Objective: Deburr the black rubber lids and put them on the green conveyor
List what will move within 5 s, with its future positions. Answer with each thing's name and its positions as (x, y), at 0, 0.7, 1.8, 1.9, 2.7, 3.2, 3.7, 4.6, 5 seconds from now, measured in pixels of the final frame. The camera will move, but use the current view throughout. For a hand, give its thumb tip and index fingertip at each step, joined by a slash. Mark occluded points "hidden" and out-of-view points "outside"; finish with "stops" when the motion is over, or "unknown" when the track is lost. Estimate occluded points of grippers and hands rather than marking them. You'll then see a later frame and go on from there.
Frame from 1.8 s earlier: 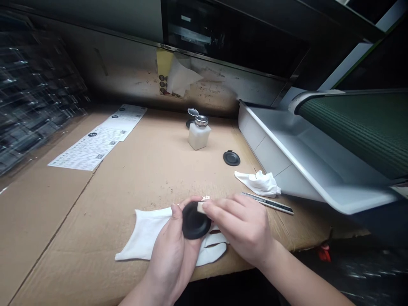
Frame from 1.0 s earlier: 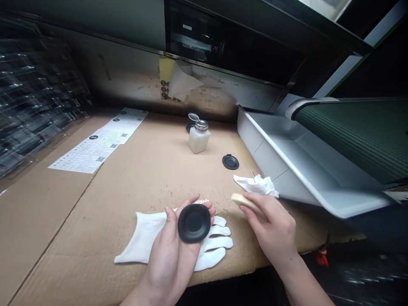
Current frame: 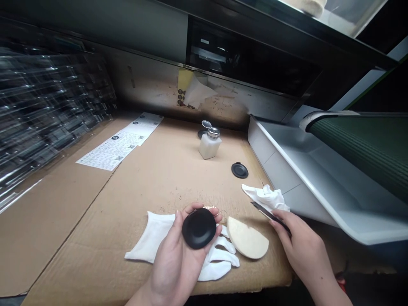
silver and black utility knife: (270, 217) (207, 227) (207, 230) (207, 231) (270, 222) (274, 226) stops
crumpled white cloth: (268, 197) (268, 197) (268, 197) (268, 197) (268, 197) (248, 187) (221, 133) (197, 207) (217, 194)
left hand: (186, 210)/(198, 208) (186, 212)/(197, 202) (187, 209)/(198, 201) (186, 210)/(198, 202) (186, 213)/(201, 202) (193, 212)/(200, 199) (199, 216)/(201, 201) (186, 211)/(200, 208) (191, 213)/(201, 200)
right hand: (274, 223)/(271, 214) (219, 239)/(209, 219) (219, 241)/(206, 221) (220, 241)/(206, 220) (276, 229)/(268, 216) (251, 181)/(249, 186) (214, 126)/(213, 127) (201, 205)/(203, 209) (222, 195)/(227, 202)

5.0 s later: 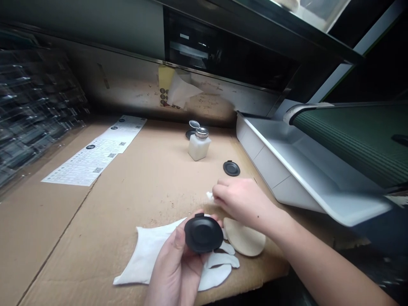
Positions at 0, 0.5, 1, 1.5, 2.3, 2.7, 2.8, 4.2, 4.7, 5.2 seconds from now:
black rubber lid: (203, 234) (212, 223) (220, 213) (220, 177) stops
black rubber lid: hidden hidden hidden hidden (242, 234) (204, 230) (205, 233) (202, 240) stops
crumpled white cloth: (212, 198) outside outside (398, 139) (300, 281) (240, 200) (215, 211) (246, 191) (270, 199) (270, 199)
right hand: (217, 198)/(224, 205) outside outside (387, 136)/(399, 140) (296, 255)/(278, 256) (252, 208)/(245, 212) (226, 212)/(221, 216) (253, 192)/(253, 195) (271, 224)/(266, 217) (272, 222)/(268, 214)

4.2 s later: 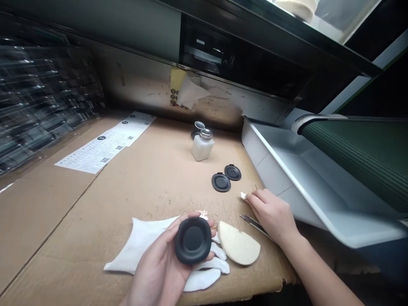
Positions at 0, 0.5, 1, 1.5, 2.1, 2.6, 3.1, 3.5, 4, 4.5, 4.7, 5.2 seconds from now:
black rubber lid: (193, 241) (191, 238) (192, 242) (212, 257) (215, 252) stops
silver and black utility knife: (258, 225) (261, 229) (268, 228) (255, 254) (254, 251) (254, 253) (258, 252) (256, 251) (253, 254) (260, 249) stops
crumpled white cloth: (245, 196) (269, 209) stops
left hand: (184, 223)/(199, 215) (179, 218)/(197, 211) (183, 226)/(199, 217) (221, 272)/(222, 232) (222, 263)/(226, 229) (223, 262)/(226, 229) (222, 262)/(222, 231) (220, 261)/(221, 236) (219, 262)/(221, 235) (221, 262)/(220, 235) (220, 260)/(221, 235) (223, 264)/(221, 236)
right hand: (250, 198)/(250, 201) (265, 234)/(262, 225) (267, 231)/(264, 223) (276, 259)/(257, 246) (272, 256)/(257, 244) (275, 261)/(257, 249) (274, 251)/(261, 245) (281, 261)/(260, 252) (265, 254)/(263, 263) (285, 258)/(262, 246) (286, 261)/(261, 252) (274, 266)/(256, 252)

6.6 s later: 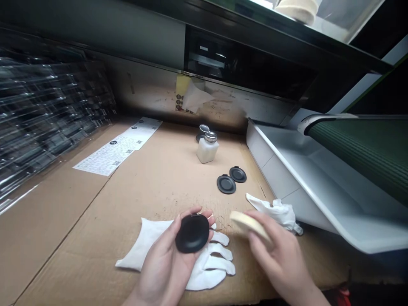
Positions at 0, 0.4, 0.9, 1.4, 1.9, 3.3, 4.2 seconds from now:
black rubber lid: (193, 233) (192, 234) (192, 234) (194, 236) (194, 235) (195, 238) (185, 245)
cream half-round sponge pad: (250, 226) (205, 223) (206, 223) (203, 224) (219, 243) (206, 247) (184, 211)
left hand: (183, 215)/(197, 210) (180, 215)/(197, 213) (181, 216)/(197, 213) (183, 216)/(200, 213) (182, 215)/(200, 214) (185, 219)/(204, 215) (183, 218)/(199, 212)
right hand: (252, 235)/(241, 219) (212, 227)/(201, 221) (216, 225)/(206, 220) (212, 223)/(200, 223) (229, 251)/(215, 243) (210, 243)/(198, 245) (190, 217)/(185, 209)

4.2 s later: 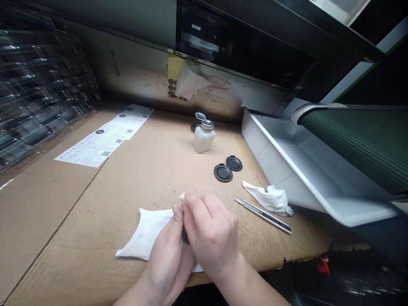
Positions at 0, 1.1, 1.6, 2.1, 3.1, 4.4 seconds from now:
black rubber lid: (187, 231) (195, 224) (195, 221) (195, 224) (197, 226) (198, 224)
cream half-round sponge pad: (185, 199) (191, 244) (190, 231) (217, 217) (226, 214) (232, 214)
left hand: (184, 206)/(199, 199) (173, 203)/(202, 201) (175, 203)/(203, 201) (173, 204)/(199, 200) (170, 207)/(204, 201) (182, 204)/(202, 200)
right hand: (191, 204)/(186, 197) (200, 255)/(188, 243) (197, 233)/(190, 222) (222, 230)/(214, 221) (237, 220)/(234, 212) (246, 221)/(238, 213)

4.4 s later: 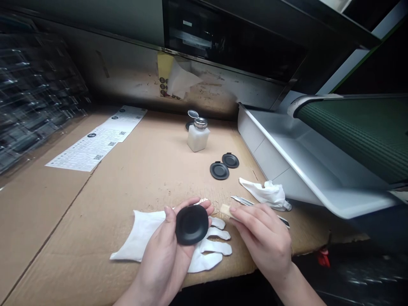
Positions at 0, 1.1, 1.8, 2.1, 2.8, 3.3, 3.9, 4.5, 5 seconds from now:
black rubber lid: (191, 224) (189, 223) (133, 200) (101, 187) (97, 185) stops
black rubber lid: hidden outside outside outside (200, 220) (189, 225) (190, 227) (190, 225) (188, 223)
silver and black utility knife: (261, 211) (261, 211) (261, 211) (261, 211) (261, 211) (261, 211) (255, 207) (250, 204) (256, 203)
crumpled white cloth: (267, 193) (267, 193) (267, 193) (267, 193) (246, 182) (198, 202) (212, 189) (264, 187) (264, 187)
right hand: (240, 219)/(231, 212) (234, 220)/(225, 208) outside outside (245, 188)/(242, 183) (208, 196)/(206, 201) (218, 192)/(220, 197) (255, 198)/(248, 194) (256, 206)/(254, 201)

